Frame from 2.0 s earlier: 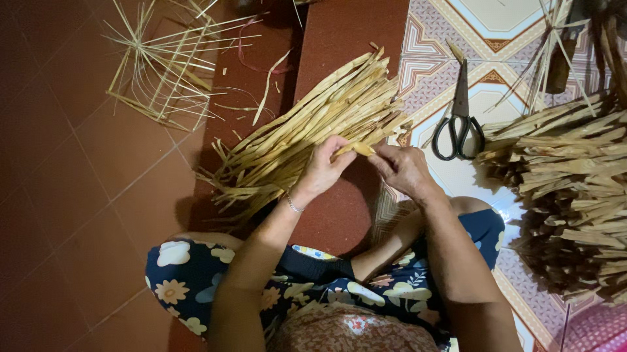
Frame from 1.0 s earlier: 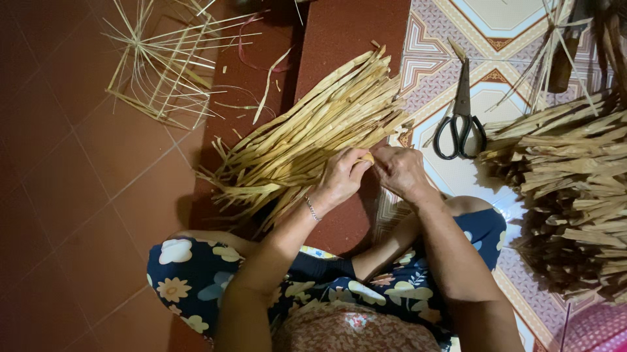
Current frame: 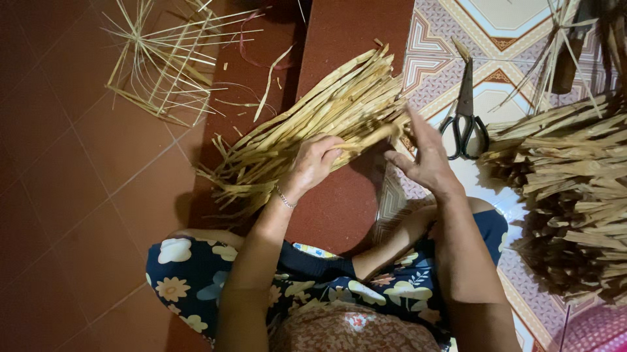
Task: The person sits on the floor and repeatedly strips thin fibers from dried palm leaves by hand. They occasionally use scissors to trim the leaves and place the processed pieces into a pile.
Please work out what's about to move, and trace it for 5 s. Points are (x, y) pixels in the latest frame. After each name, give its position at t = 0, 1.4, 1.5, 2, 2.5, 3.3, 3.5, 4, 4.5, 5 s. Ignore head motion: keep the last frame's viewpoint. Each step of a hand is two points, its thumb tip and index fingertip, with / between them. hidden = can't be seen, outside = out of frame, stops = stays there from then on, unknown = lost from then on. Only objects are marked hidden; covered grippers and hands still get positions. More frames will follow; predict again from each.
dried palm leaf strip: (348, 147) (365, 151) (363, 146) (363, 152) (370, 157) (344, 147) (335, 145) (319, 148) outside hidden
left hand: (340, 150)/(344, 145) (353, 156)/(351, 164) (353, 154)/(351, 159) (352, 155)/(353, 158) (368, 164)/(370, 148) (330, 144)/(334, 130) (318, 141)/(317, 134) (308, 138)/(307, 131) (337, 159)/(338, 154) (330, 160)/(331, 149)
right hand: (387, 158)/(407, 109) (385, 149)/(385, 143) (381, 151)/(379, 142) (382, 149)/(381, 149) (377, 154)/(380, 152) (383, 161)/(383, 140) (390, 154)/(392, 146) (382, 165)/(381, 162) outside (626, 144)/outside

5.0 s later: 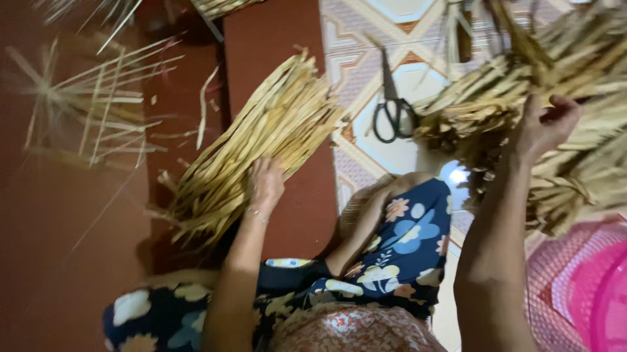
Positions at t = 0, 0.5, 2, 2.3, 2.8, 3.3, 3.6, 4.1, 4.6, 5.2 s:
black-handled scissors: (391, 97) (391, 97) (391, 97) (391, 97) (386, 94) (392, 97) (383, 98) (340, 155) (335, 162) (344, 156)
small bunch of dried palm leaf strips: hidden (306, 160) (317, 164) (318, 182) (314, 172) (294, 173) (299, 176) (305, 175) (303, 184) (308, 180)
left hand: (280, 171)/(278, 161) (296, 166)/(300, 161) (311, 175)/(311, 179) (324, 163)/(323, 152) (313, 151)/(309, 144) (283, 136)/(292, 136) (297, 132)/(300, 129) (304, 126)/(305, 120) (309, 125)/(313, 118) (324, 120)/(325, 116)
right hand: (527, 96)/(543, 99) (345, 121)/(350, 108) (359, 113)/(359, 121) (335, 131)/(339, 122) (387, 110)/(397, 105) (388, 113)/(407, 104) (379, 115)/(378, 114) (340, 175)/(345, 149) (332, 180)/(340, 148) (339, 171)/(346, 150)

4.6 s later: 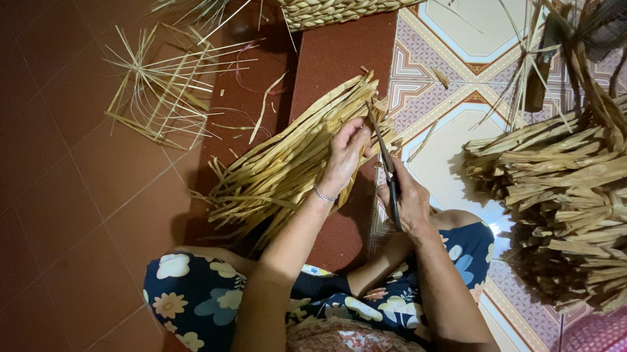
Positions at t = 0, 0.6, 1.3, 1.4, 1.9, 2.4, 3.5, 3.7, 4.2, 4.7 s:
black-handled scissors: (387, 167) (394, 165) (451, 144) (458, 140) (419, 152) (408, 156) (410, 156) (440, 152) (434, 157) (405, 159)
small bunch of dried palm leaf strips: (349, 184) (353, 182) (346, 166) (348, 164) (359, 149) (357, 147) (358, 150) (346, 158) (336, 151) (352, 167)
left hand: (367, 130)/(371, 125) (381, 129)/(382, 126) (372, 148)/(366, 145) (376, 148)/(371, 143) (381, 127)/(380, 127) (386, 124)/(382, 126) (384, 123)/(381, 131) (351, 113)/(355, 116) (354, 112)/(355, 108) (374, 125)/(371, 125)
right hand: (379, 185)/(392, 157) (385, 179)/(395, 161) (444, 137)/(441, 149) (451, 136)/(443, 147) (427, 155)/(412, 156) (406, 166)/(401, 160) (411, 163)/(404, 164) (442, 154)/(423, 159) (438, 154)/(419, 160) (412, 163)/(398, 175)

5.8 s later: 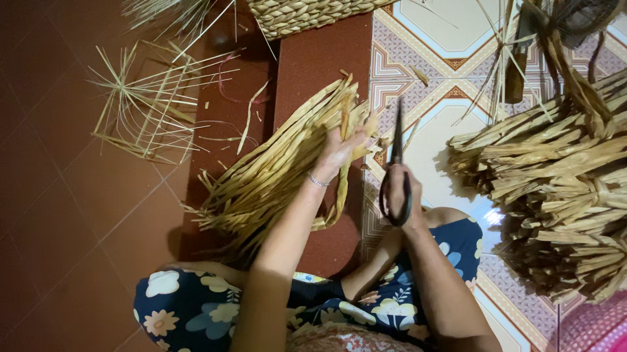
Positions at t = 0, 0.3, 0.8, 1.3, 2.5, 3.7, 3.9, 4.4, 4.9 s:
black-handled scissors: (397, 162) (432, 153) (414, 155) (389, 160) (405, 150) stops
small bunch of dried palm leaf strips: (344, 174) (329, 170) (331, 174) (338, 174) (337, 176) (331, 196) stops
dried palm leaf strip: hidden hidden hidden hidden hidden (313, 171) (295, 162) (297, 157) (302, 160)
left hand: (362, 132)/(361, 129) (338, 123)/(332, 114) (346, 127)/(341, 124) (355, 134)/(352, 138) (388, 174)/(382, 130) (298, 172)/(302, 154) (269, 165)/(278, 153) (288, 163)/(289, 165) (291, 162)/(294, 164)
right hand: (396, 166)/(390, 166) (442, 151)/(418, 155) (416, 153)/(401, 160) (390, 163)/(385, 177) (411, 154)/(420, 156) (346, 178)/(340, 168) (332, 173)/(328, 166) (321, 161)/(314, 152) (325, 159)/(322, 166)

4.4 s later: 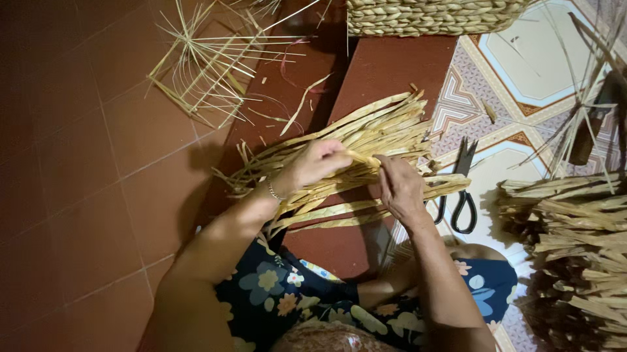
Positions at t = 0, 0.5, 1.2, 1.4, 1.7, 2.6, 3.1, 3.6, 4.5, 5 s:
dried palm leaf strip: (359, 157) (360, 162) (359, 159) (369, 169) (374, 176) (377, 158) (373, 165) (373, 160) (378, 171) (380, 176)
left hand: (347, 161)/(347, 163) (348, 160)/(350, 163) (346, 159)/(360, 152) (358, 170)/(360, 169) (367, 182)/(372, 169) (364, 157)/(370, 154) (366, 156)/(371, 142) (355, 154)/(360, 151) (370, 172)/(366, 176) (380, 180)/(380, 172)
right hand: (383, 169)/(379, 159) (386, 168)/(379, 173) (378, 176)/(374, 171) (383, 169)/(384, 167) (382, 174)/(382, 168) (391, 176)/(395, 158) (397, 171)/(396, 168) (393, 173)/(391, 177) (389, 171)/(390, 168) (385, 179)/(385, 169)

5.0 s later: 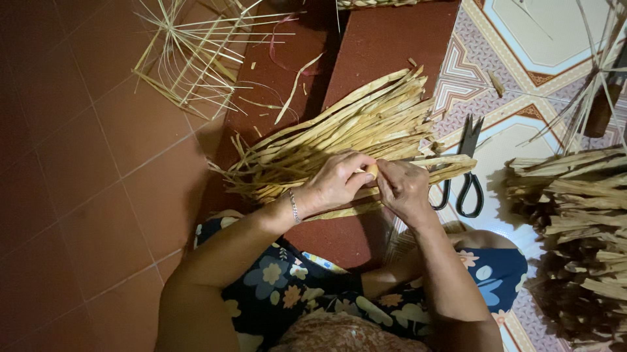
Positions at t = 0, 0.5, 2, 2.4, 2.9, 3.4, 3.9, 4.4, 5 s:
dried palm leaf strip: (371, 170) (369, 166) (360, 158) (360, 149) (373, 166) (376, 169) (371, 151) (347, 144) outside
left hand: (372, 174)/(372, 166) (368, 168)/(367, 157) (347, 158)/(352, 158) (355, 153)/(353, 146) (366, 174)/(361, 166) (376, 175)/(376, 163) (360, 149)/(365, 145) (327, 131)/(329, 136) (324, 142)/(331, 132)
right hand: (378, 172)/(376, 162) (381, 165)/(379, 160) (384, 161)/(383, 160) (376, 163)/(378, 155) (383, 163)/(383, 158) (384, 165)/(384, 159) (378, 165)/(380, 148) (407, 164)/(411, 166) (589, 160)/(586, 155)

